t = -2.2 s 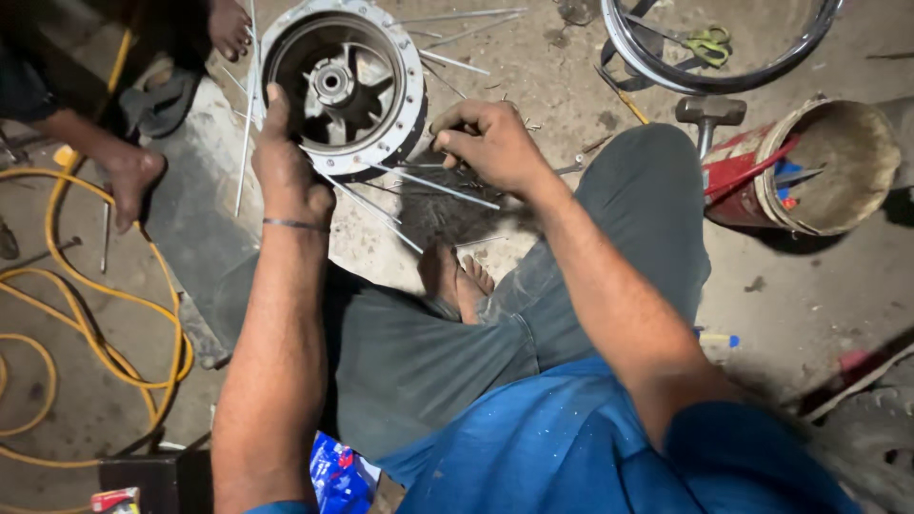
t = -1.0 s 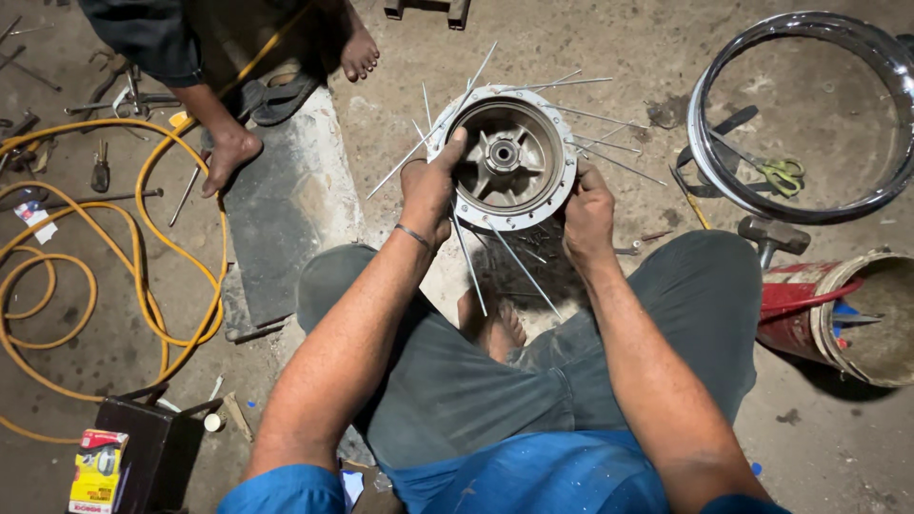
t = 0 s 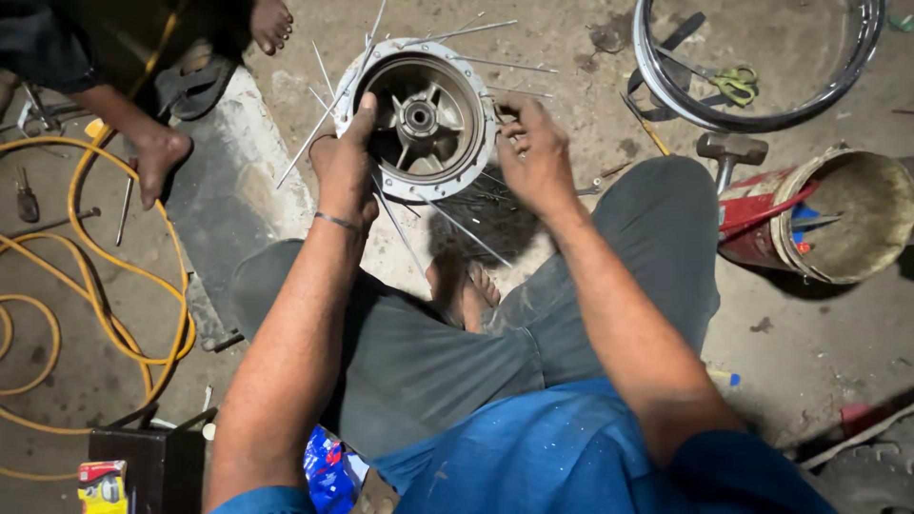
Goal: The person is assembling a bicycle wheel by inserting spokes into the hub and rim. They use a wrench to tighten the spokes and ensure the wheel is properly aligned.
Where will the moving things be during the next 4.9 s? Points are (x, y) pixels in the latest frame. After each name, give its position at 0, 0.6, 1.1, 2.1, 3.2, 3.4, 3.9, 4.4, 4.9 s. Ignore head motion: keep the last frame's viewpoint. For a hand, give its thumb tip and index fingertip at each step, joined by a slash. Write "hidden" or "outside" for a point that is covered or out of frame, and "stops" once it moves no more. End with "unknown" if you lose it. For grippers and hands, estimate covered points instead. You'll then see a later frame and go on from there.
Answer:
silver wheel hub with spokes: (416, 120) (428, 116) (430, 121) (433, 122) (465, 133) (455, 129) (433, 127) (420, 126) (430, 132)
left hand: (370, 102)/(378, 106) (387, 94)/(389, 125) (394, 95)/(392, 139) (399, 95)/(395, 137) (426, 105)/(424, 130) (416, 103)/(416, 126) (388, 106)/(393, 109) (373, 105)/(380, 104) (386, 107)/(392, 106)
right hand: (505, 137)/(505, 104) (505, 134)/(504, 100) (501, 122)/(501, 117) (511, 117)/(514, 111) (543, 112)/(537, 101) (557, 106)/(563, 102) (593, 99)/(626, 77) (556, 105)/(572, 87) (540, 108)/(537, 113)

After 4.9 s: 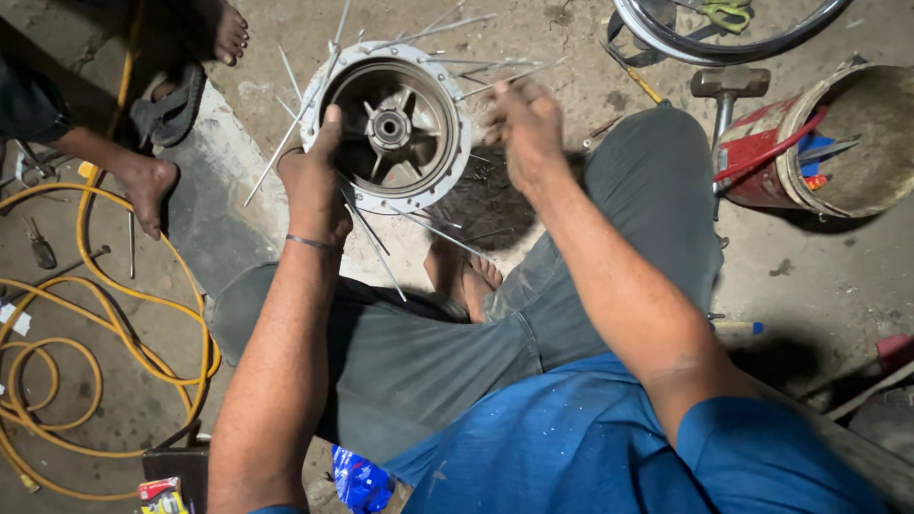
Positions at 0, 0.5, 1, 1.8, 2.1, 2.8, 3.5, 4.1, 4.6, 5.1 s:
silver wheel hub with spokes: (387, 128) (392, 132) (401, 129) (413, 128) (413, 131) (411, 116) (467, 74) (368, 116) (384, 115) (379, 110)
left hand: (333, 112)/(343, 107) (343, 114)/(346, 105) (356, 106)/(350, 108) (366, 104)/(366, 123) (375, 106)/(371, 132) (353, 106)/(357, 96) (437, 143)/(421, 142) (327, 131)/(317, 121) (337, 121)/(328, 114) (336, 120)/(329, 114)
right hand: (502, 81)/(499, 86) (461, 106)/(463, 82) (483, 101)/(477, 85) (473, 99)/(473, 71) (463, 85)/(473, 71) (485, 101)/(463, 96) (510, 82)/(496, 75) (541, 64)/(508, 97) (459, 143)/(461, 111) (464, 131)/(462, 126)

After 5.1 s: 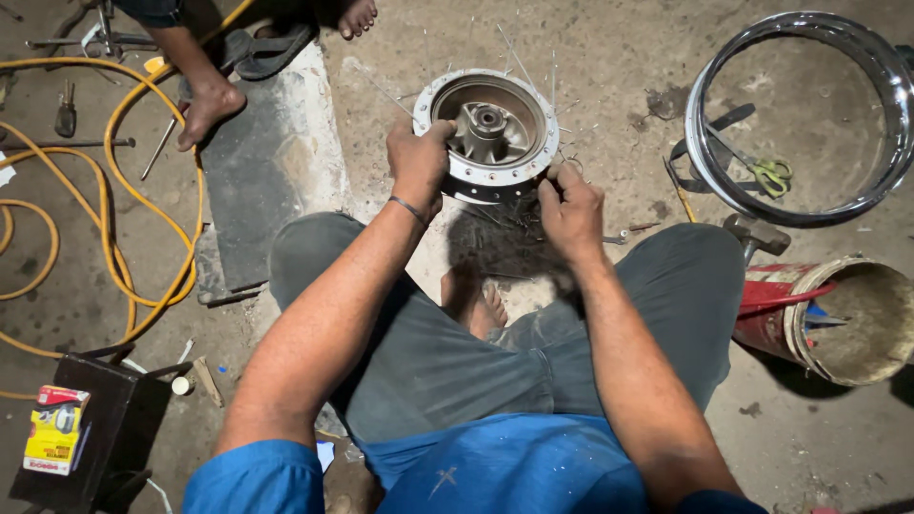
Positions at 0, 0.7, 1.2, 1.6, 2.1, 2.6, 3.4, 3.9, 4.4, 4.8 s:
silver wheel hub with spokes: (486, 133) (499, 143) (518, 140) (498, 120) (499, 134) (499, 149) (498, 161) (503, 163) (499, 167) (485, 150)
left hand: (448, 125)/(442, 118) (465, 134)/(450, 115) (486, 122)/(455, 108) (470, 110)/(436, 85) (465, 128)/(448, 108) (465, 134)/(449, 104) (470, 144)/(453, 116) (470, 147)/(453, 116) (467, 149)/(460, 118) (449, 137)/(448, 114)
right hand: (546, 180)/(546, 175) (584, 158)/(569, 179) (580, 166)/(583, 159) (607, 142)/(621, 140) (583, 170)/(582, 153) (588, 171)/(589, 157) (593, 158)/(608, 125) (607, 145)/(619, 121) (578, 156)/(585, 144) (591, 163)/(591, 157)

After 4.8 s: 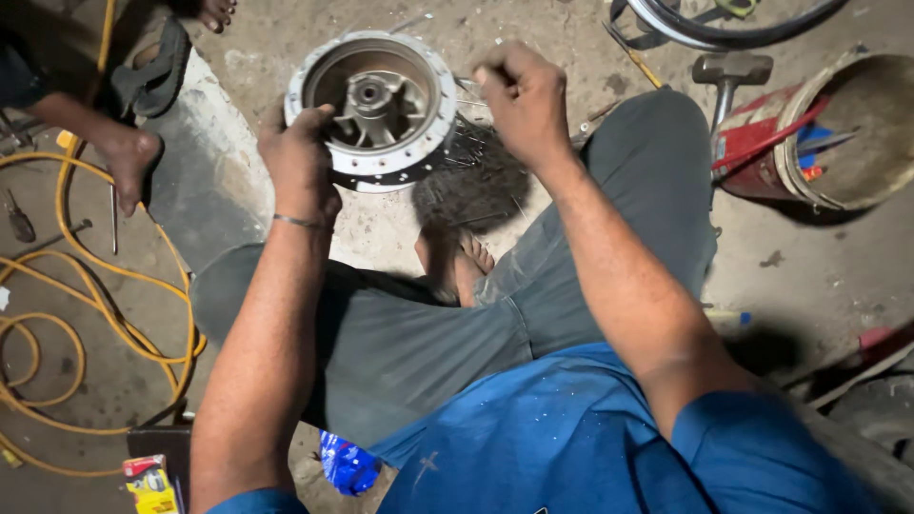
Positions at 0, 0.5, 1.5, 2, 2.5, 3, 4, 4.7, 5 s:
silver wheel hub with spokes: (371, 107) (370, 106) (375, 108) (377, 115) (381, 114) (390, 125) (387, 120) (399, 117) (410, 114)
left hand: (324, 111)/(314, 85) (317, 113)/(311, 86) (329, 109)/(315, 76) (329, 112)/(312, 78) (332, 112)/(316, 80) (351, 117)/(333, 86) (344, 113)/(323, 84) (351, 118)/(337, 72) (359, 111)/(347, 76)
right hand: (481, 77)/(478, 71) (447, 115)/(453, 86) (502, 75)/(497, 51) (469, 122)/(474, 116) (478, 98)/(484, 95) (467, 91)/(475, 72) (509, 49)/(517, 42) (474, 88)/(459, 85) (482, 95)/(482, 97)

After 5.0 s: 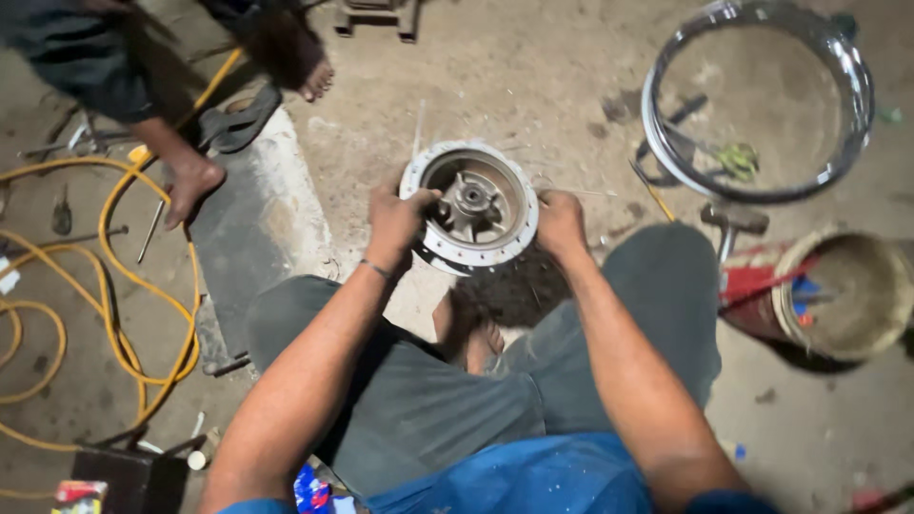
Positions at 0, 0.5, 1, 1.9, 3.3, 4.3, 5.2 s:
silver wheel hub with spokes: (468, 206) (474, 197) (461, 190) (472, 195) (460, 188) (448, 188) (449, 197)
left hand: (433, 196)/(430, 167) (436, 187)/(426, 159) (421, 180)/(404, 156) (435, 187)/(424, 154) (424, 194)/(418, 167) (404, 195)/(406, 171) (412, 199)/(412, 173)
right hand: (529, 202)/(527, 204) (540, 184)/(540, 187) (602, 162)/(605, 157) (592, 159)/(606, 150) (524, 189)/(523, 177) (526, 203)/(528, 177) (517, 202)/(516, 197)

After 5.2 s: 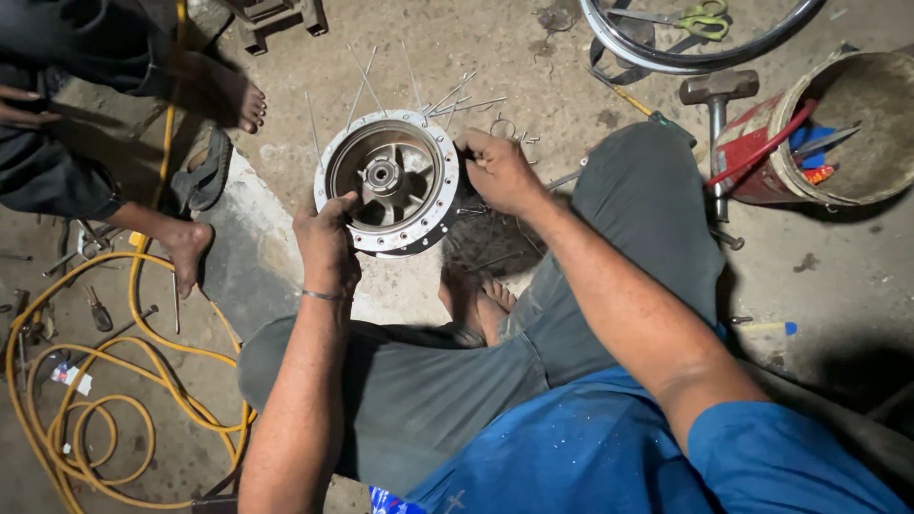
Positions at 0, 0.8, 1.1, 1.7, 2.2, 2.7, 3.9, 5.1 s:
silver wheel hub with spokes: (387, 181) (395, 185) (385, 175) (376, 182) (379, 180) (376, 177) (359, 176) (391, 203)
left hand: (349, 198)/(342, 171) (353, 195)/(336, 162) (348, 185)/(339, 167) (338, 195)/(320, 173) (345, 194)/(324, 167) (346, 190)/(324, 167) (322, 200)/(314, 183) (357, 207)/(337, 181)
right hand: (458, 161)/(455, 156) (450, 149)/(444, 147) (434, 172)/(446, 148) (452, 169)/(436, 142) (444, 175)/(445, 155) (448, 171)/(445, 158) (467, 168)/(464, 153) (536, 97)/(529, 91)

